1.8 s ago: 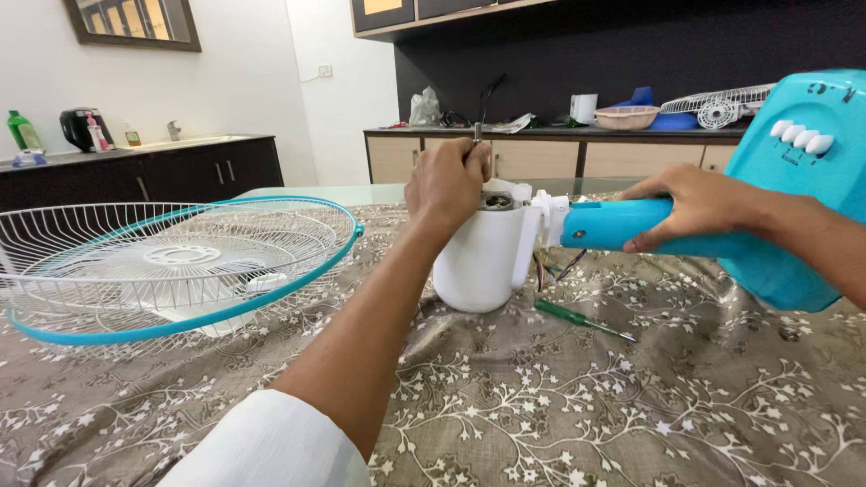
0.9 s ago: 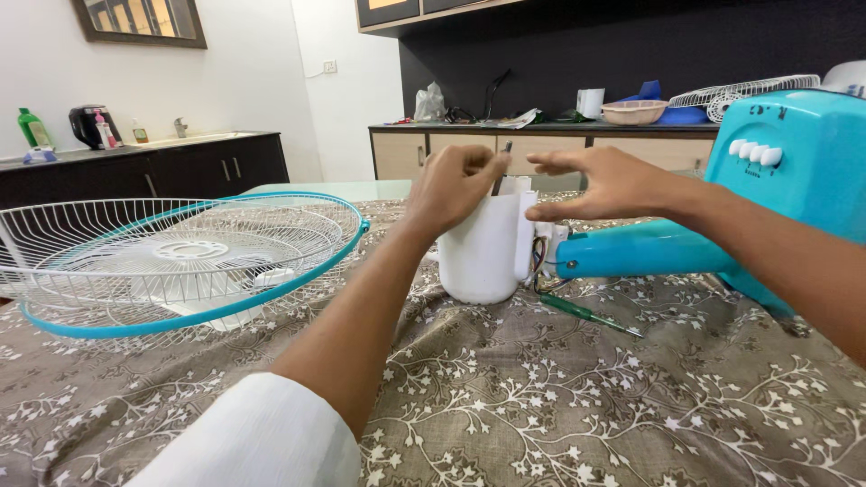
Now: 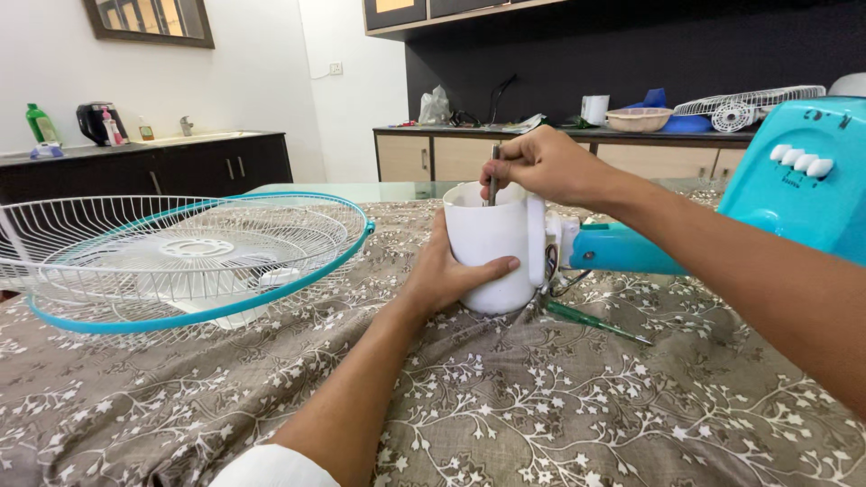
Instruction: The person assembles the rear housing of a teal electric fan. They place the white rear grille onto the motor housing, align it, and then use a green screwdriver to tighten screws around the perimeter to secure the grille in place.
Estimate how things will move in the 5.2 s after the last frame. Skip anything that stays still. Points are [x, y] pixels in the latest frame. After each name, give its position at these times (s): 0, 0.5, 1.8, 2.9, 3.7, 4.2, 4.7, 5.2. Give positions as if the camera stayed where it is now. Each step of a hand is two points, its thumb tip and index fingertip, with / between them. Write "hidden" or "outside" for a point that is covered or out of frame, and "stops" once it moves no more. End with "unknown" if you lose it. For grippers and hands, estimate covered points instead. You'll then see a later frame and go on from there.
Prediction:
teal fan with white motor housing: [620, 250] [621, 260] [630, 261] [630, 259] [612, 262] [626, 258] [654, 252] [641, 254]
round white plastic grille: hidden hidden outside [705, 317] [691, 219] [538, 76] [516, 158] [504, 181]
left hand: [510, 267]/[463, 209] [509, 274]/[456, 200] [508, 271]/[450, 213] [510, 270]/[452, 214] [509, 268]/[455, 222] stops
right hand: [486, 170]/[486, 188] [515, 186]/[508, 185] [831, 374]/[836, 355] [698, 355]/[687, 336] [712, 193]/[725, 173] [594, 88]/[587, 53] [551, 164]/[551, 150] [542, 179]/[535, 184]

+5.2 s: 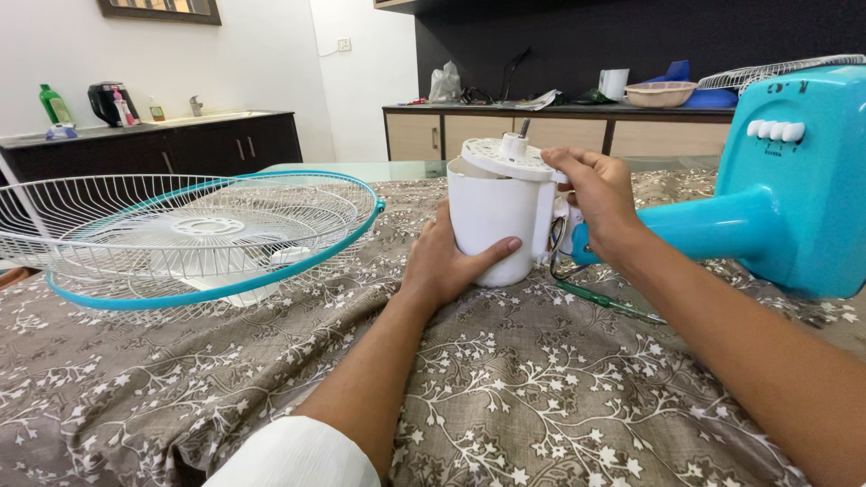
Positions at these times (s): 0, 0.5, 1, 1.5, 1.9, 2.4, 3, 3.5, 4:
teal fan with white motor housing: [652, 231] [642, 233] [662, 227] [631, 239] [627, 246] [618, 242] [621, 240] [624, 244] [669, 227]
round white plastic grille: [511, 158] [510, 161] [513, 151] [515, 162] [507, 172] [502, 166] [498, 171] [500, 175] [506, 169]
left hand: [516, 248]/[457, 206] [520, 236]/[446, 171] [527, 241]/[462, 158] [521, 198]/[475, 172] [470, 161]/[471, 196] [464, 161]/[454, 181] [480, 161]/[473, 177] [480, 163]/[471, 175] [480, 158]/[471, 169]
right hand: [550, 154]/[543, 161] [540, 166]/[540, 147] [542, 169]/[536, 140] [543, 189]/[537, 153] [538, 197]/[531, 162] [533, 187]/[536, 158] [543, 173]/[529, 169] [544, 177]/[542, 167] [539, 202]/[563, 144]

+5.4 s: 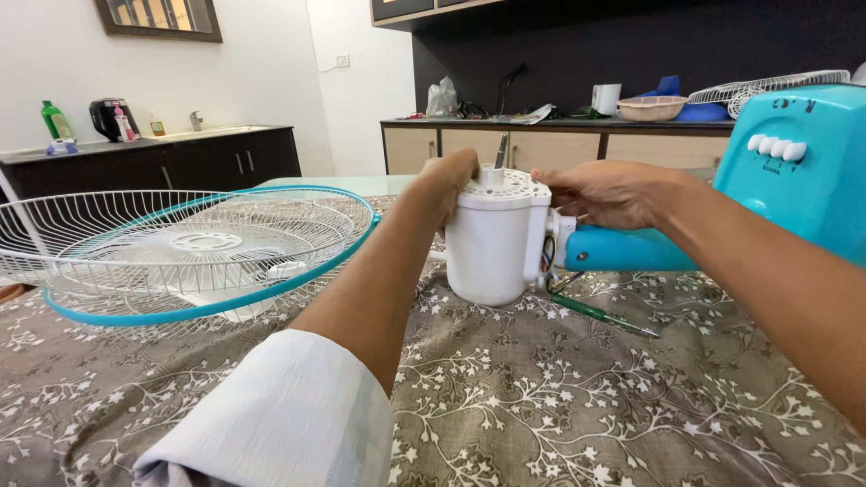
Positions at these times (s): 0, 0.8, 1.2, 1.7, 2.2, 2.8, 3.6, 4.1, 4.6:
teal fan with white motor housing: [622, 250] [622, 250] [672, 228] [642, 244] [638, 233] [638, 237] [661, 238] [656, 241] [681, 228]
left hand: [475, 169]/[468, 184] [478, 169]/[475, 182] [469, 163]/[492, 152] [440, 158]/[462, 186] [420, 170]/[454, 187] [443, 172]/[456, 186] [546, 232]/[514, 192] [535, 212]/[511, 196] [539, 214]/[507, 199]
right hand: [534, 171]/[531, 201] [538, 171]/[528, 199] [557, 163]/[541, 195] [490, 250]/[503, 185] [470, 244]/[467, 183] [472, 251]/[465, 186] [529, 248]/[537, 182] [528, 236]/[531, 187] [536, 251]/[538, 182]

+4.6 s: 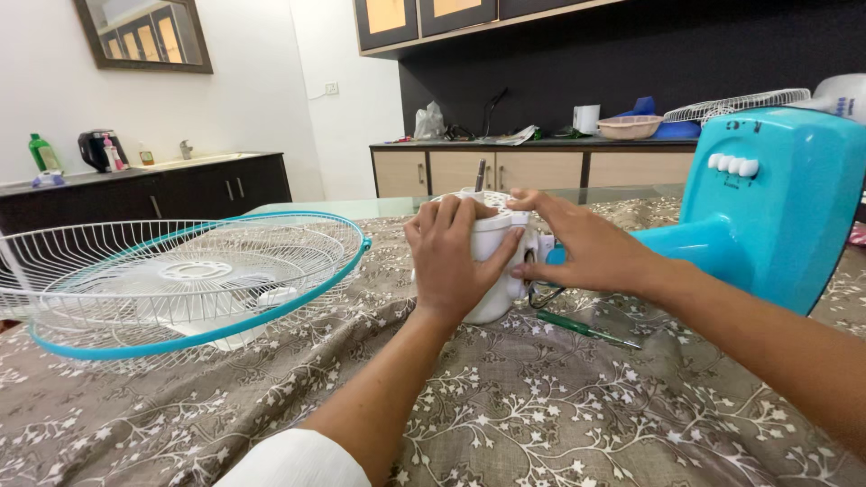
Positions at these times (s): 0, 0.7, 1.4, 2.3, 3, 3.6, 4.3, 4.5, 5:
teal fan with white motor housing: [649, 245] [672, 235] [599, 264] [595, 262] [608, 259] [608, 258] [604, 259] [604, 261] [595, 265]
green screwdriver: [585, 330] [557, 264] [556, 181] [560, 182] [554, 162] [542, 153] [526, 147] [527, 146] [550, 184]
right hand: [516, 270]/[516, 203] [568, 285]/[578, 289] [562, 179]/[559, 174] [565, 181]/[564, 174] [556, 146]/[552, 157] [544, 145]/[543, 146] [524, 138]/[528, 141] [527, 138]/[530, 142] [528, 188]/[531, 205]

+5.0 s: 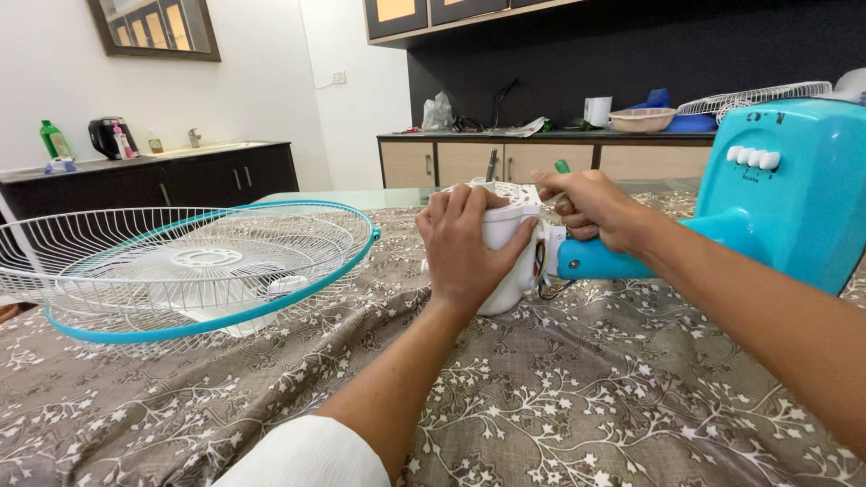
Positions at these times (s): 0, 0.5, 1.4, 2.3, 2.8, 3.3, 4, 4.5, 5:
teal fan with white motor housing: [609, 260] [614, 255] [614, 256] [663, 247] [612, 257] [613, 256] [626, 257] [633, 236] [629, 228]
round white plastic grille: [501, 196] [500, 196] [502, 197] [491, 194] [494, 197] [493, 197] [529, 209] [531, 233] [530, 258]
green screwdriver: [567, 176] [561, 173] [563, 173] [593, 200] [662, 216] [660, 233] [690, 280] [696, 269] [693, 269]
left hand: [534, 222]/[499, 210] [533, 224]/[498, 210] [536, 225]/[499, 211] [516, 260]/[442, 204] [520, 271]/[443, 205] [522, 270]/[447, 204] [537, 286]/[468, 195] [521, 290]/[479, 197] [486, 293]/[481, 215]
right hand: [539, 181]/[542, 198] [528, 187]/[536, 201] [530, 187]/[533, 200] [563, 187]/[562, 202] [634, 207]/[650, 216] [627, 230]/[667, 273] [666, 208]/[656, 261] [674, 210]/[645, 237] [668, 213]/[642, 236]

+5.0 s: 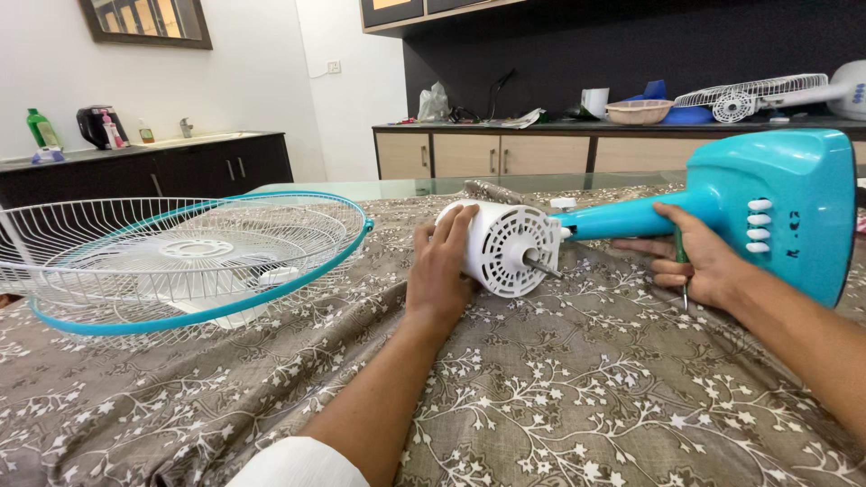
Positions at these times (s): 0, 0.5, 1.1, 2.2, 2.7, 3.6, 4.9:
round white plastic grille: [521, 252] [521, 264] [517, 266] [502, 260] stops
green screwdriver: [682, 261] [700, 265] [679, 265] [576, 289] [596, 307] stops
left hand: [477, 288]/[471, 209] [450, 269]/[465, 216] [511, 268]/[454, 224] [485, 256]/[467, 210] stops
right hand: [658, 206]/[633, 229] [687, 199]/[663, 228] [665, 203]/[646, 229] [574, 300]/[580, 282] [788, 312]/[744, 308] [790, 350]/[778, 340] [652, 284]/[656, 256]

